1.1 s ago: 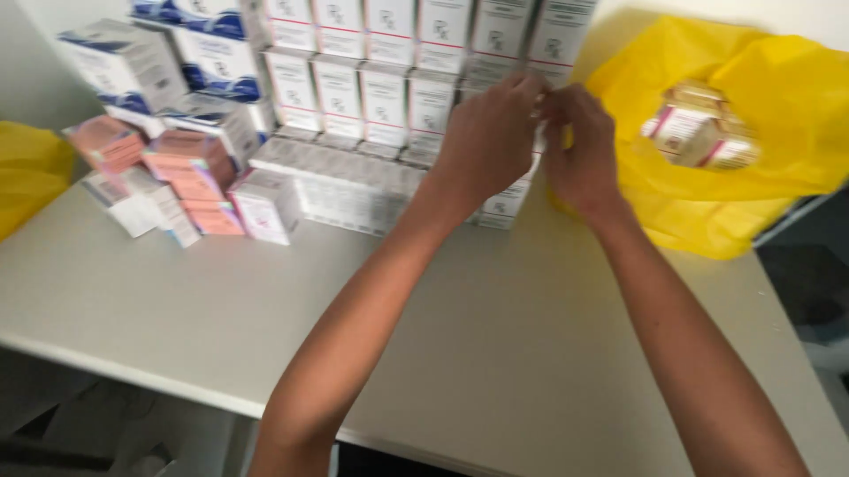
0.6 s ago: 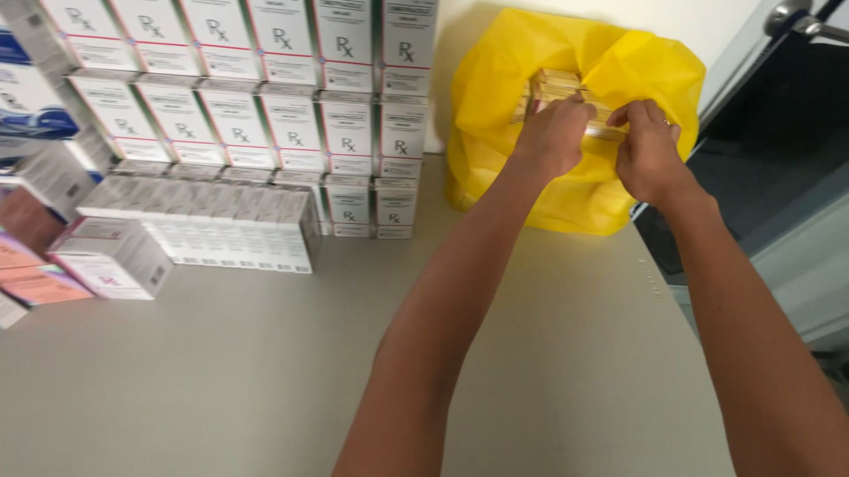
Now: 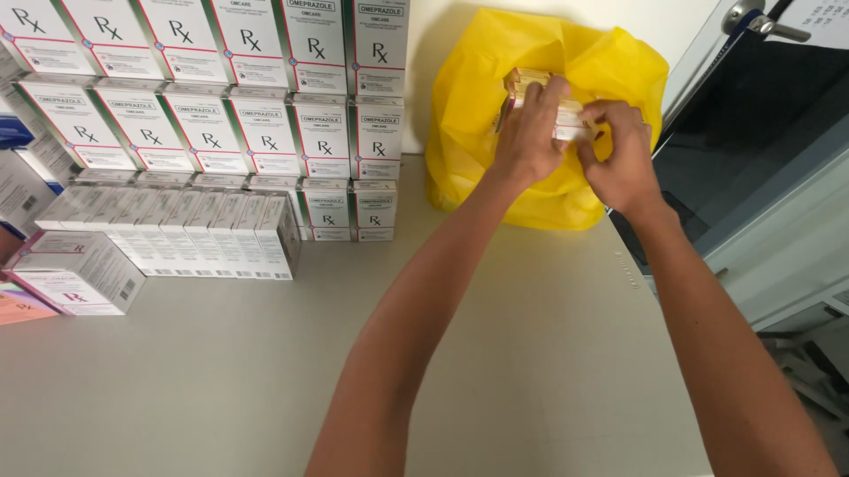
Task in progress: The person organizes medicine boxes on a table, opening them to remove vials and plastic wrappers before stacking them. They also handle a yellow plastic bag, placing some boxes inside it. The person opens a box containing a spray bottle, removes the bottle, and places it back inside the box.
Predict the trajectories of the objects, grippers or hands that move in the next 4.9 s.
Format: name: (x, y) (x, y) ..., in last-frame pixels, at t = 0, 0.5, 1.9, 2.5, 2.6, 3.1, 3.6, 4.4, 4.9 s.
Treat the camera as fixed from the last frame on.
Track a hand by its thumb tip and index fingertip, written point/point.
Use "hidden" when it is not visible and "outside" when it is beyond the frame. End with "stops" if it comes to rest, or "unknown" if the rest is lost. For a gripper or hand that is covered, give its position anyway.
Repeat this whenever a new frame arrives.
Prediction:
white and magenta medicine box: (570, 122) (508, 69) (399, 285) (387, 290) (387, 290) (386, 295) (382, 295) (385, 296) (400, 277)
left hand: (560, 142)/(563, 95) (504, 96)/(491, 28) (371, 271)/(377, 249) (379, 273)/(386, 242) (376, 271)/(383, 246) (374, 285)/(376, 241) (364, 286)/(366, 247) (356, 290)/(365, 259) (350, 240)/(352, 218)
right hand: (582, 146)/(586, 117) (513, 130)/(558, 61) (402, 299)/(426, 258) (391, 319)/(418, 268) (383, 318)/(415, 258) (392, 316)/(386, 269) (398, 321)/(387, 266) (401, 325)/(389, 272) (399, 295)/(431, 253)

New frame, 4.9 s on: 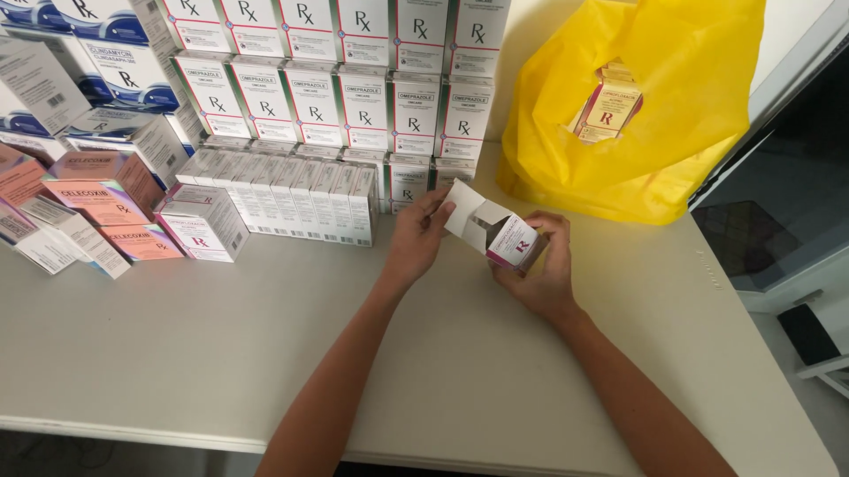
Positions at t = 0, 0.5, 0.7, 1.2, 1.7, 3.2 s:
white and magenta medicine box: (504, 240) (485, 251) (484, 258) (481, 273) (479, 269) (496, 248)
left hand: (451, 208)/(452, 189) (454, 200)/(455, 196) (467, 203)/(467, 196) (484, 234)/(494, 220) (473, 214)/(475, 206) (484, 259)/(484, 241)
right hand: (494, 262)/(530, 223) (471, 291)/(513, 242) (492, 262)/(505, 242) (497, 231)/(497, 212) (488, 251)/(512, 201) (484, 273)/(518, 239)

